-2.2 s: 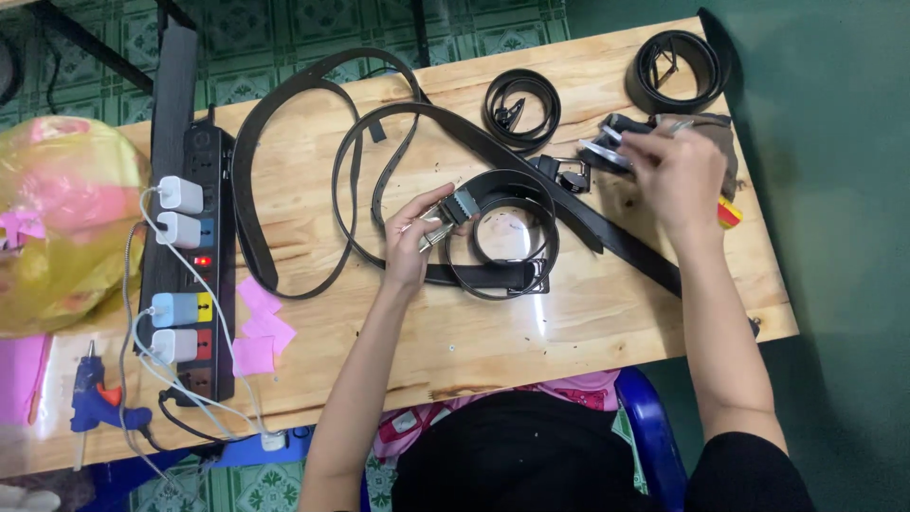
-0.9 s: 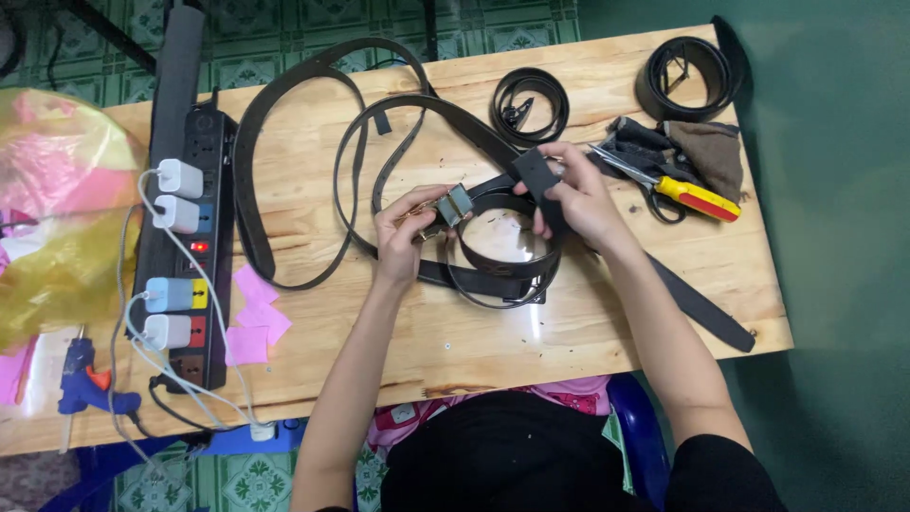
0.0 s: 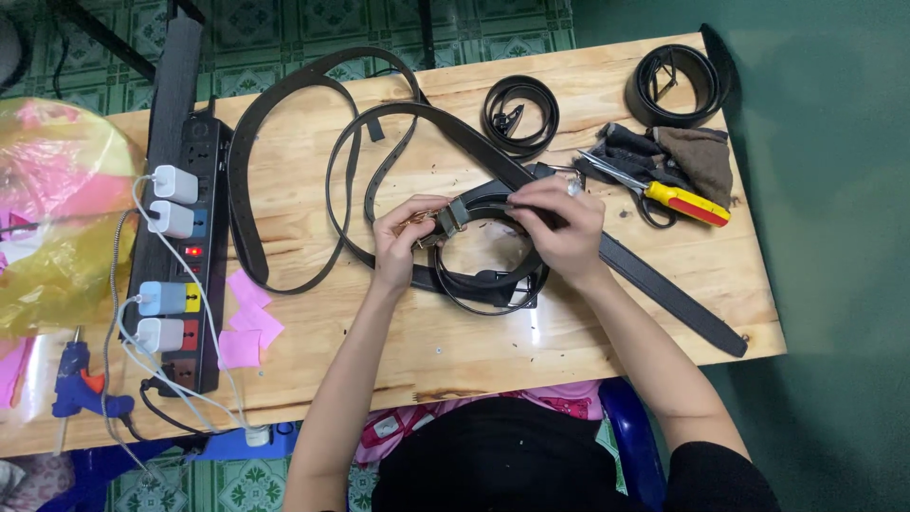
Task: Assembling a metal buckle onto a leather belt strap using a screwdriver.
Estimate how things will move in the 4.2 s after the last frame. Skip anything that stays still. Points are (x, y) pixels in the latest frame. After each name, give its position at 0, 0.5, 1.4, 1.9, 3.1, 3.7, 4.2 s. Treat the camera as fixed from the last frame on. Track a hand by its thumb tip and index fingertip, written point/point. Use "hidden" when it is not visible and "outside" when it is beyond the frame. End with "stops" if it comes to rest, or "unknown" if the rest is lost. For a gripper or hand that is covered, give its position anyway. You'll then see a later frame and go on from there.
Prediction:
gold metal belt buckle: (438, 222) (441, 223) (436, 217) (398, 199) (342, 198) (380, 242) (300, 210)
black leather strap without buckle: (412, 108) (413, 108) (406, 107) (403, 109) (405, 111) (414, 111) (381, 64)
left hand: (433, 221)/(445, 204) (434, 221)/(447, 204) (454, 229)/(441, 198) (403, 197)/(393, 175) (370, 194)/(341, 174) (390, 246)/(382, 227) (311, 183)/(309, 181)
right hand: (508, 204)/(511, 201) (502, 252)/(508, 248) (499, 201)/(490, 177) (514, 201)/(497, 205) (529, 185)/(515, 165) (508, 199)/(508, 194) (516, 194)/(512, 187)

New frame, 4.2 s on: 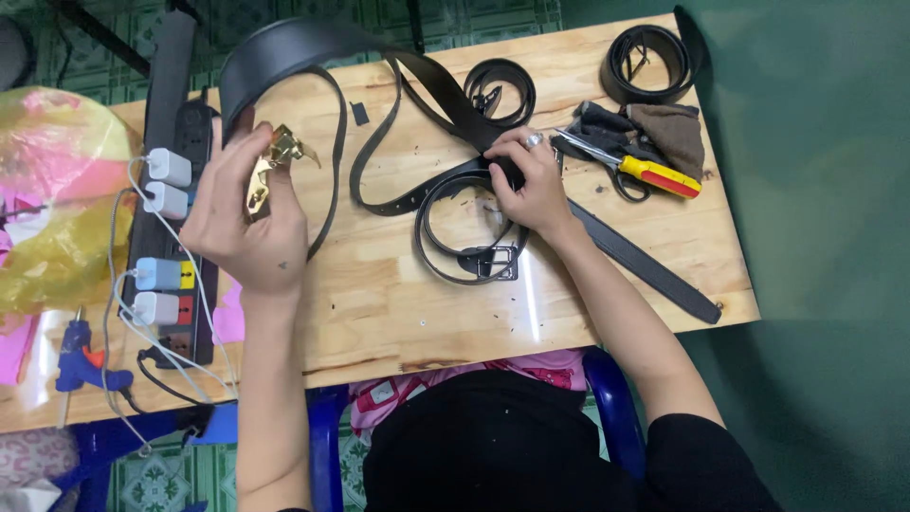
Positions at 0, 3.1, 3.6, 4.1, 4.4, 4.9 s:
gold metal belt buckle: (273, 164) hidden hidden (256, 62) (279, 78) (310, 101)
black leather strap without buckle: (355, 40) (328, 255) (362, 258) (418, 235) (433, 207) (445, 209)
right hand: (489, 164)/(486, 157) (699, 203)/(665, 191) (725, 310)/(730, 299) (670, 428)/(672, 412) (682, 451)/(677, 414) (673, 452)/(665, 440)

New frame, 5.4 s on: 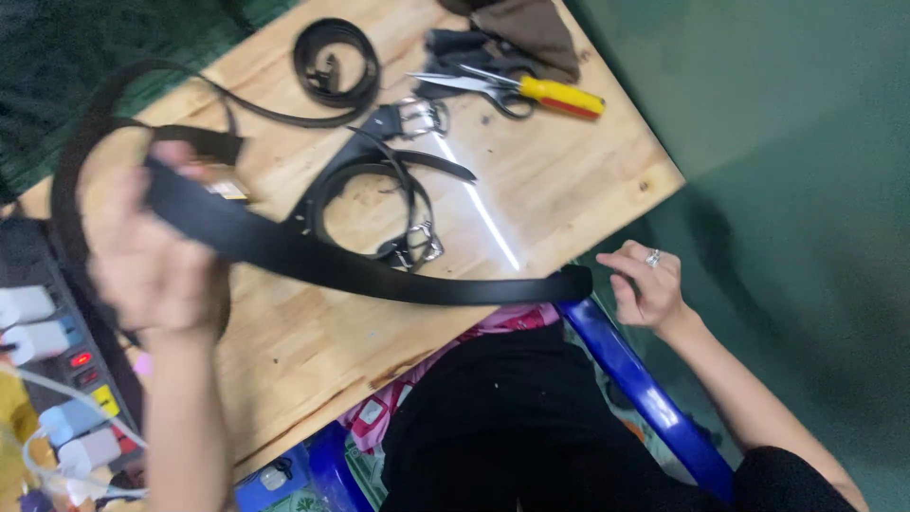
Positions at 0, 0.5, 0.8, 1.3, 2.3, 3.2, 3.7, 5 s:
gold metal belt buckle: (220, 185) (240, 194) (250, 199) (267, 207) (261, 210) (249, 209) (268, 218) (270, 199)
black leather strap without buckle: (391, 284) (425, 258) (437, 213) (451, 213) (457, 219) (450, 223) (441, 221) (469, 232)
left hand: (136, 179)/(163, 152) (369, 277)/(376, 265) (318, 230)/(329, 226) (277, 200)/(256, 177) (271, 194)/(251, 181) (256, 196)/(235, 180) (282, 210)/(250, 178) (279, 213)/(262, 178)
right hand: (617, 269)/(602, 257) (275, 132)/(254, 114) (316, 120)/(275, 91) (344, 113)/(337, 103) (344, 118)/(337, 110) (336, 120)/(321, 101) (338, 143)/(324, 124) (344, 72)/(333, 95)

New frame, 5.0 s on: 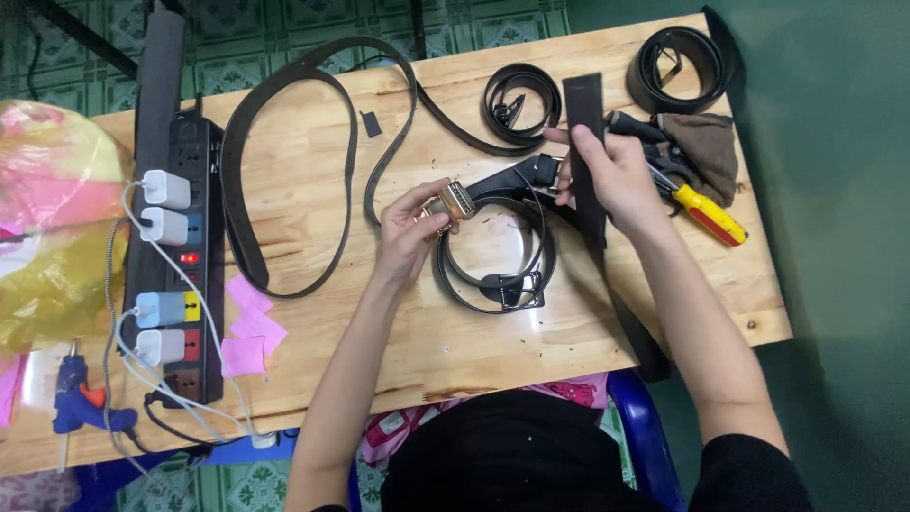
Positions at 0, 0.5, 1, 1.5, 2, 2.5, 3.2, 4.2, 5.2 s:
gold metal belt buckle: (446, 203) (443, 208) (432, 195) (441, 201) (440, 199) (422, 199) (437, 205) (446, 211) (462, 225)
black leather strap without buckle: (621, 310) (619, 311) (589, 326) (588, 331) (587, 332) (588, 331) (585, 328) (589, 328) (591, 334)
left hand: (450, 219)/(448, 183) (454, 219)/(447, 184) (439, 197)/(405, 148) (438, 198)/(425, 160) (443, 209)/(435, 181) (447, 202)/(397, 152) (465, 222)/(417, 152) (473, 233)/(435, 161) (483, 259)/(459, 183)
right hand: (577, 132)/(553, 145) (541, 153)/(526, 174) (512, 206)/(499, 193) (503, 234)/(489, 222) (504, 221)/(489, 210) (504, 219)/(488, 208) (500, 238)/(490, 245) (500, 230)/(480, 216) (505, 240)/(497, 241)

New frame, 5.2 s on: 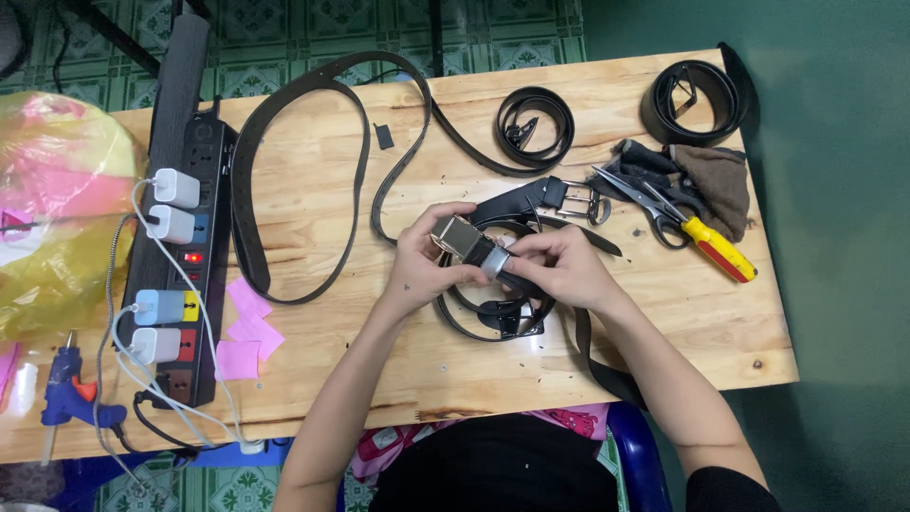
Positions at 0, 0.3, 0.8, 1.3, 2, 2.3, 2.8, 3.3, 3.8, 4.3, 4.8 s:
gold metal belt buckle: (466, 243) (464, 216) (461, 212) (454, 210) (460, 207) (457, 207) (452, 211) (449, 212) (448, 212) (446, 209) (462, 199)
left hand: (486, 279)/(466, 201) (486, 248)/(460, 191) (490, 249)/(471, 213) (480, 241)/(461, 207) (502, 265)/(477, 217) (492, 252)/(474, 221) (491, 246)/(470, 224) (482, 242)/(473, 221) (475, 235)/(471, 224) (469, 228)/(469, 220) (474, 236)/(444, 201)
right hand: (509, 261)/(500, 261) (503, 257)/(495, 253) (507, 253)/(500, 247) (503, 254)/(496, 247) (508, 252)/(497, 241) (504, 253)/(495, 245) (496, 250)/(490, 241) (499, 245)/(494, 235) (497, 247)/(491, 235) (497, 251)/(493, 238) (502, 246)/(497, 232)

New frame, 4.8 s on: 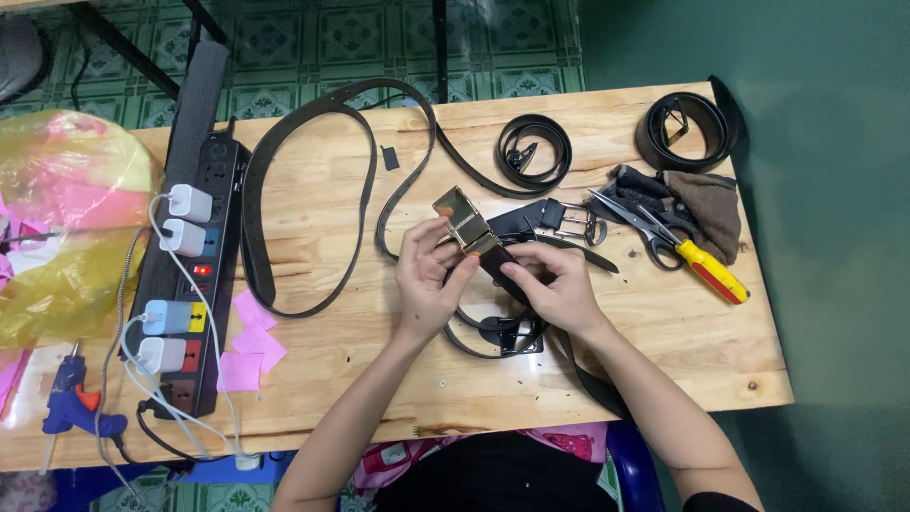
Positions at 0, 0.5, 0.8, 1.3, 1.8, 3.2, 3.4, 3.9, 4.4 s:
gold metal belt buckle: (465, 220) (479, 222) (480, 219) (475, 225) (474, 222) (467, 246) (463, 243) (453, 246) (477, 221)
black leather strap without buckle: (582, 373) (583, 370) (583, 365) (581, 362) (575, 362) (572, 358) (573, 354) (571, 361) (577, 363)
left hand: (476, 255)/(448, 221) (469, 251)/(473, 225) (482, 254)/(474, 221) (485, 259)/(467, 233) (480, 256)/(464, 230) (477, 251)/(463, 221) (464, 250)/(450, 216) (448, 253)/(454, 212) (468, 254)/(462, 221)
right hand: (503, 265)/(498, 252) (508, 260)/(503, 246) (509, 259)/(504, 243) (504, 264)/(502, 248) (502, 274)/(492, 248) (491, 283)/(490, 245) (492, 278)/(497, 253) (480, 289)/(487, 256) (509, 277)/(508, 222)

